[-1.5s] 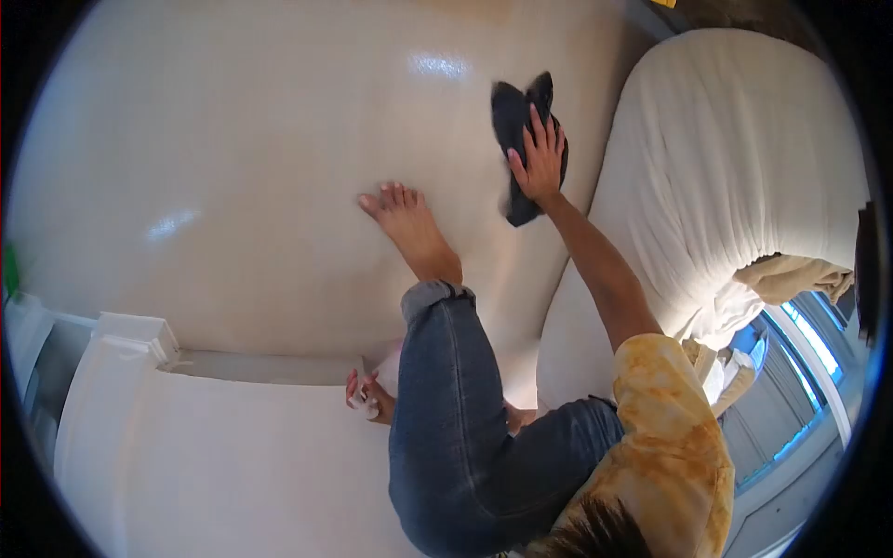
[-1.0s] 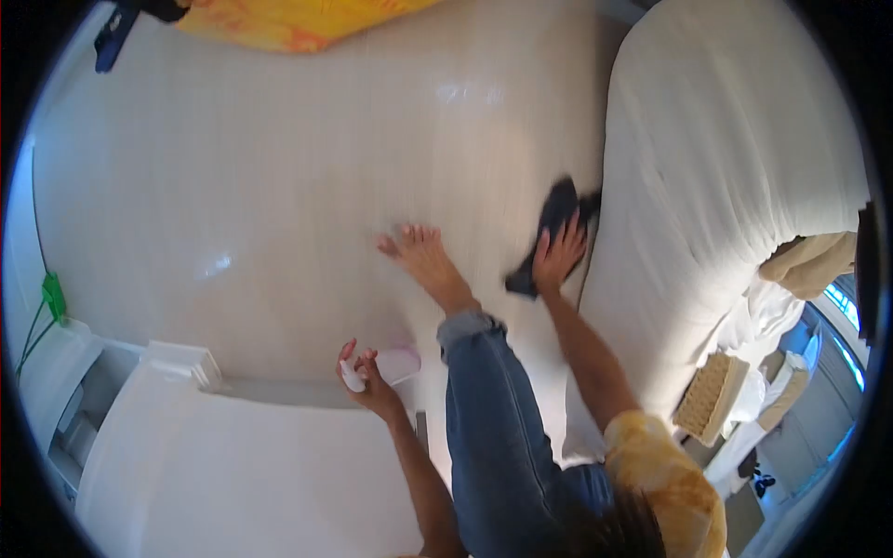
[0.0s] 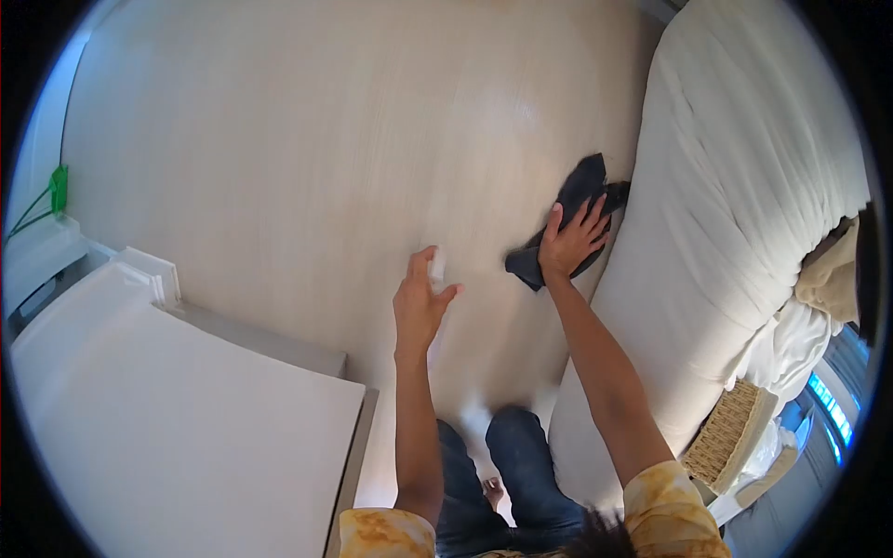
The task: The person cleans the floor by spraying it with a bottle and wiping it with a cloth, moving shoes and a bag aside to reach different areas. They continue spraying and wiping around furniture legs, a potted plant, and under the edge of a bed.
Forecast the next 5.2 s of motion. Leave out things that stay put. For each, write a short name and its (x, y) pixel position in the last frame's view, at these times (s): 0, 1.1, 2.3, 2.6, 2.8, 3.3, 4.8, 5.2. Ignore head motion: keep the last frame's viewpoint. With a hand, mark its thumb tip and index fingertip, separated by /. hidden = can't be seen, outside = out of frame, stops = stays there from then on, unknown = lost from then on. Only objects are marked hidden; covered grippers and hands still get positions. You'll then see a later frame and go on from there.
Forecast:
black cleaning cloth: (572, 220) (526, 177) (520, 190) (418, 360) (475, 254) (429, 389) (539, 436) (411, 495)
clear spray bottle with pink base: (435, 282) (402, 436) (402, 466) (415, 460) (405, 476) (403, 544) (446, 503) outside
left hand: (455, 273)/(435, 264) (410, 427)/(393, 429) (399, 457)/(386, 451) (409, 453)/(397, 447) (399, 474)/(386, 469) (394, 543)/(384, 541) (441, 495)/(434, 492) outside
right hand: (559, 205)/(590, 197) (499, 159)/(516, 128) (487, 188)/(489, 158) (404, 365)/(389, 352) (468, 270)/(453, 256) (409, 388)/(402, 370) (529, 435)/(529, 426) (413, 500)/(403, 497)

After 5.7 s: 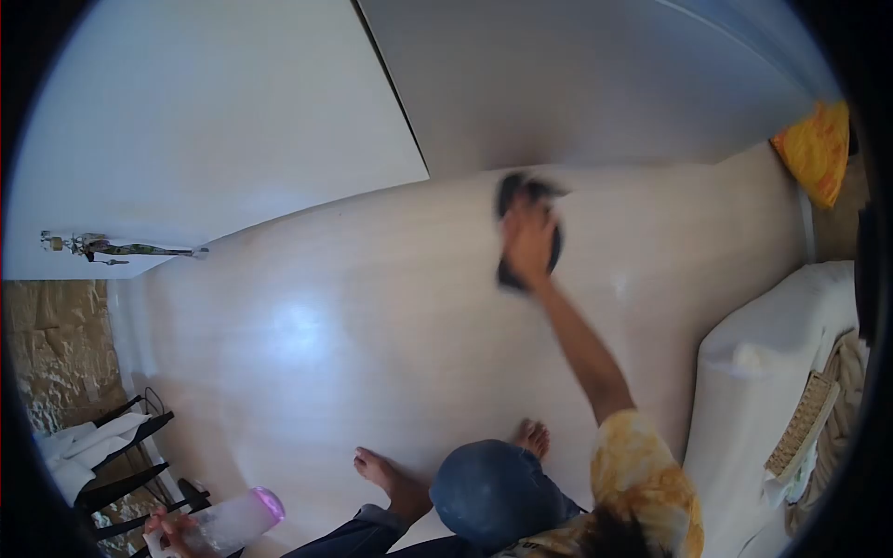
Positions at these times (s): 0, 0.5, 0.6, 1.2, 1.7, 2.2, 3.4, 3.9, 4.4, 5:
black cleaning cloth: (527, 229) (602, 354) (672, 302) (352, 233) (543, 222) (290, 267) (284, 390) (366, 401) (639, 403) outside
clear spray bottle with pink base: (223, 526) (228, 488) (244, 487) (241, 543) (221, 532) (237, 527) (178, 390) (239, 375) (313, 506) (542, 552)
left hand: (159, 517)/(152, 508) (197, 478)/(187, 466) (278, 459)/(267, 451) (347, 440)/(361, 444) (180, 534)/(176, 533) (198, 514)/(203, 513) (160, 399)/(155, 395) (202, 368)/(193, 356) (276, 513)/(263, 494) (556, 536)/(563, 530)
right hand: (511, 213)/(517, 194) (596, 343)/(593, 329) (665, 292)/(674, 279) (332, 221)/(338, 219) (527, 212)/(536, 194) (279, 269)/(272, 249) (280, 396)/(270, 382) (363, 401)/(369, 387) (626, 398)/(638, 383) (571, 549)/(580, 555)

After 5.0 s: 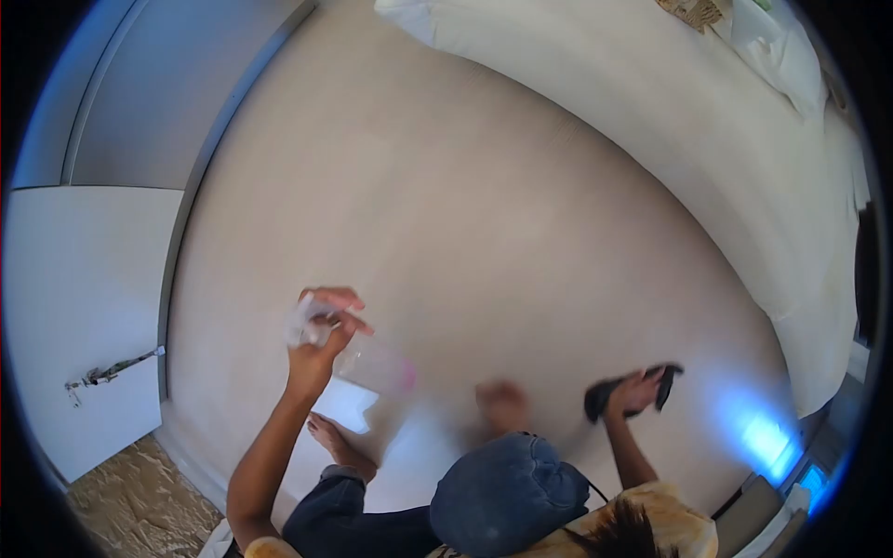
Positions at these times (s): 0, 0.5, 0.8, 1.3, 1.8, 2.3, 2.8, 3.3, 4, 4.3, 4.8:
black cleaning cloth: (632, 392) (375, 333) (671, 278) (517, 271) (693, 314) (619, 250) (429, 348) (267, 376) (363, 386) (265, 477) (250, 429)
clear spray bottle with pink base: (356, 359) (290, 419) (324, 390) (438, 379) (530, 324) (369, 420) (315, 541) (359, 556) (313, 547) (311, 543) (280, 541)
left hand: (351, 323)/(340, 305) (272, 395)/(256, 383) (307, 360)/(295, 346) (472, 354)/(466, 344) (568, 314)/(553, 303) (385, 393)/(374, 385) (281, 539)/(285, 538) outside (308, 544)/(303, 551) (307, 540)/(303, 546) (277, 535)/(269, 534)
right hand: (644, 364)/(664, 363) (358, 333)/(345, 313) (658, 274)/(670, 254) (500, 277)/(516, 247) (687, 301)/(702, 287) (603, 241)/(619, 221) (430, 356)/(421, 350) (259, 379)/(249, 367) (338, 376)/(335, 365) (264, 478)/(256, 471) (258, 437)/(249, 434)

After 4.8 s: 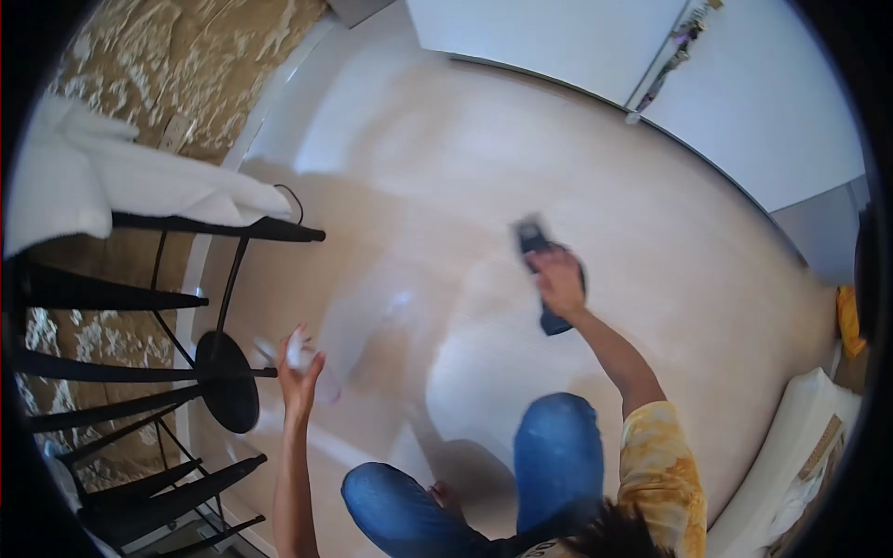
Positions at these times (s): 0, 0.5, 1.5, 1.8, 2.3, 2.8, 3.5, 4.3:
black cleaning cloth: (554, 276) (645, 309) (404, 91) (405, 89) (403, 35) (354, 46) outside (389, 28)
clear spray bottle with pink base: (313, 368) (352, 189) (347, 57) (344, 57) (257, 88) (289, 32) (321, 7) (295, 23)
left hand: (326, 358)/(306, 330) (368, 174)/(364, 146) (372, 43)/(366, 41) (365, 44)/(359, 42) (252, 84)/(243, 86) (286, 28)/(282, 33) (319, 2)/(315, 9) (294, 21)/(289, 27)
right hand: (538, 288)/(532, 267) (650, 286)/(669, 287) (398, 88)/(413, 77) (399, 85)/(416, 74) (393, 28)/(414, 19) (344, 46)/(345, 43) outside (388, 24)/(399, 15)

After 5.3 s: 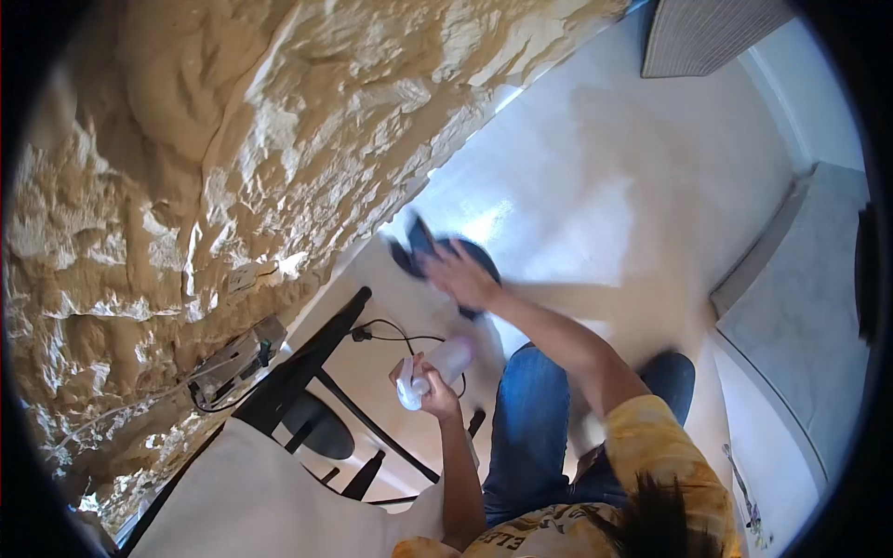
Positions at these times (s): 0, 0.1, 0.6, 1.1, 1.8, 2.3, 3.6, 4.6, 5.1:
black cleaning cloth: (449, 265) (458, 297) (498, 292) (442, 238) (634, 214) (705, 245) (640, 344) (527, 451) (434, 411)
clear spray bottle with pink base: (437, 371) (436, 374) (423, 375) (424, 375) (455, 344) (452, 334) (526, 479) (408, 459) (379, 512)
left hand: (421, 365)/(411, 360) (421, 370)/(412, 366) (410, 373)/(399, 372) (416, 374)/(400, 371) (448, 346)/(432, 339) (445, 330)/(426, 319) (531, 471)/(533, 462) (415, 463)/(402, 454) (377, 508)/(372, 507)
right hand: (437, 286)/(423, 267) (445, 309)/(431, 293) (483, 302)/(482, 282) (423, 278)/(404, 254) (606, 219)/(620, 192) (698, 217)/(721, 217) (611, 347)/(621, 333) (522, 457)/(521, 441) (387, 412)/(364, 405)

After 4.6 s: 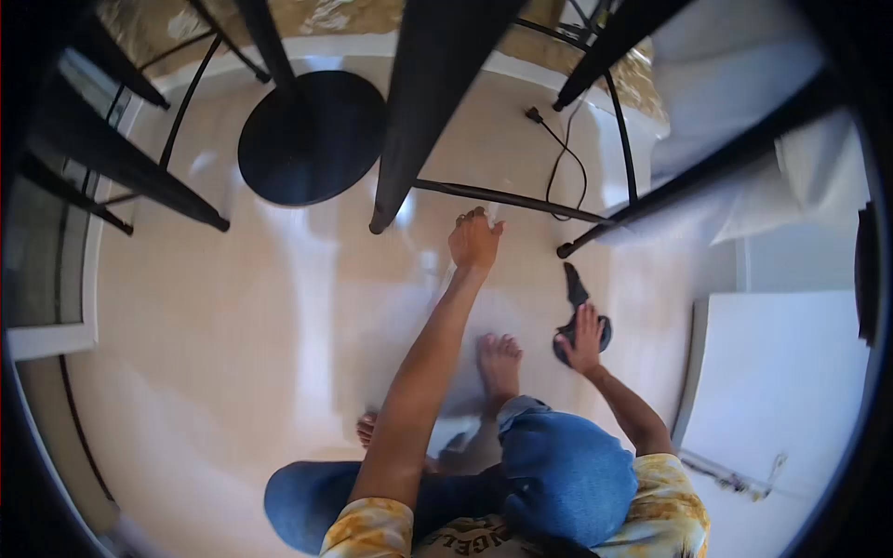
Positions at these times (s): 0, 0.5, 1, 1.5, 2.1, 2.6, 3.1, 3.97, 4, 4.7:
black cleaning cloth: (580, 324) (541, 209) (493, 110) (488, 96) (445, 136) (519, 217) (557, 161) (520, 81) (505, 77) (475, 68)
clear spray bottle with pink base: (488, 223) (307, 292) (265, 344) (269, 342) (267, 348) (285, 319) (297, 269) (297, 266) (299, 266) (304, 269)
left hand: (505, 228)/(483, 213) (314, 279)/(306, 271) (244, 348)/(233, 349) (241, 356)/(230, 355) (243, 352)/(234, 351) (275, 299)/(264, 290) (292, 249)/(282, 240) (286, 278)/(266, 280) stops
right hand: (555, 342)/(582, 307) (452, 187)/(458, 152) (470, 102)/(491, 85) (463, 85)/(479, 78) (429, 132)/(445, 112) (507, 214)/(520, 194) (553, 134)/(553, 124) (515, 70)/(518, 67) (499, 71)/(507, 65) (482, 81)/(476, 67)

